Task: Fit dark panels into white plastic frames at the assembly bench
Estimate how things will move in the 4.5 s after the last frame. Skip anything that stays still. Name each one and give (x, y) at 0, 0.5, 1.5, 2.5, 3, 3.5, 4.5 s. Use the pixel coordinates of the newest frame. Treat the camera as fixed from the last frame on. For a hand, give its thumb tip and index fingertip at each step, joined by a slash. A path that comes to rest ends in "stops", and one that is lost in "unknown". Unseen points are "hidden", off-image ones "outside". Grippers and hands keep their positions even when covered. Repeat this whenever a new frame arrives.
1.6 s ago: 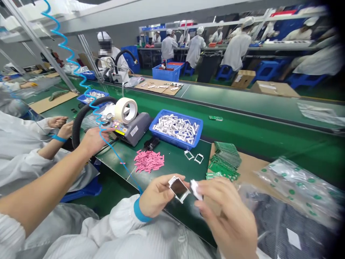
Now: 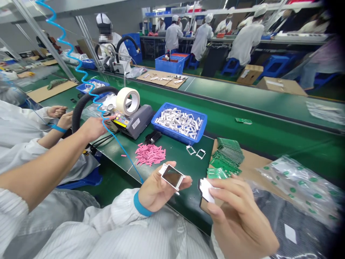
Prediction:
white plastic frame with dark panel: (172, 176) (177, 181) (153, 166) (168, 178) (166, 167) (180, 176) (180, 185)
white backing sheet: (206, 190) (188, 185) (153, 164) (168, 177) (166, 166) (180, 175) hidden
small pink strip: hidden hidden hidden (170, 186) (169, 173) (184, 179) hidden
left hand: (166, 179)/(174, 164) (175, 186)/(181, 171) (150, 163)/(157, 161) (165, 174)/(175, 173) (163, 166)/(170, 161) (176, 179)/(184, 168) (175, 179)/(189, 185)
right hand: (208, 195)/(208, 194) (191, 189)/(192, 188) (166, 152)/(165, 150) (178, 181)/(176, 185) (174, 177)/(173, 172) (182, 178)/(184, 175) (181, 186)/(180, 174)

